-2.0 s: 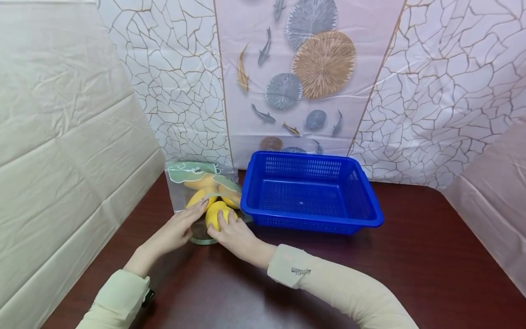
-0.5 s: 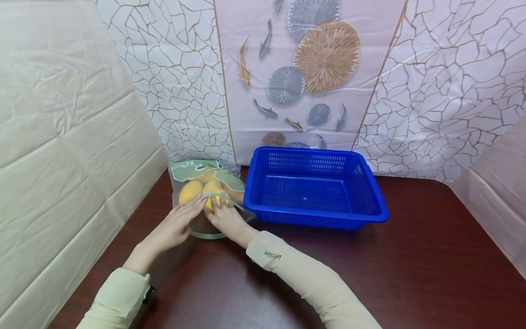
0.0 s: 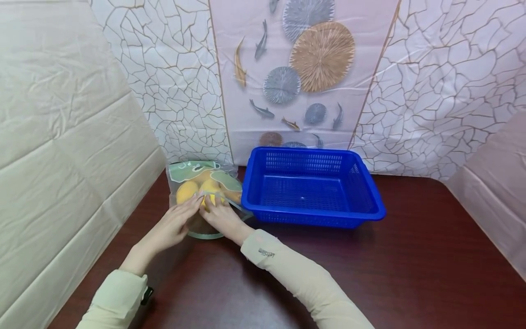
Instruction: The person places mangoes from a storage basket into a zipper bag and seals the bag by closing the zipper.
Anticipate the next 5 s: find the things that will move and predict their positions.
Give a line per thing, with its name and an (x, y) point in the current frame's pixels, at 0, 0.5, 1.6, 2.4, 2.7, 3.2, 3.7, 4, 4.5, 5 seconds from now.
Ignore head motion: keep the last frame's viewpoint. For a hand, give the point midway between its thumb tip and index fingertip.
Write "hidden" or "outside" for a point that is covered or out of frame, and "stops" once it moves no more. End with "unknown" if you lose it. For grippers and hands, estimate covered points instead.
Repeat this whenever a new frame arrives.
left hand: (200, 211) (197, 212) (195, 210) (193, 215) (193, 216) (188, 224) (183, 231) (182, 231) (171, 227) (171, 228)
right hand: (211, 206) (210, 208) (216, 218) (225, 231) (228, 234) (227, 237) (217, 245) (212, 247) (193, 248) (178, 239)

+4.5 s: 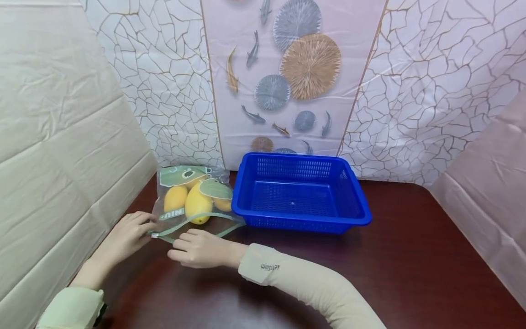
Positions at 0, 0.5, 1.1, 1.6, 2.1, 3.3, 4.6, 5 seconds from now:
left hand: (161, 230) (160, 231) (169, 227) (169, 224) (164, 226) (150, 233) (141, 231) (135, 230)
right hand: (182, 251) (167, 242) (168, 236) (173, 227) (172, 228) (183, 228) (209, 229) (214, 231)

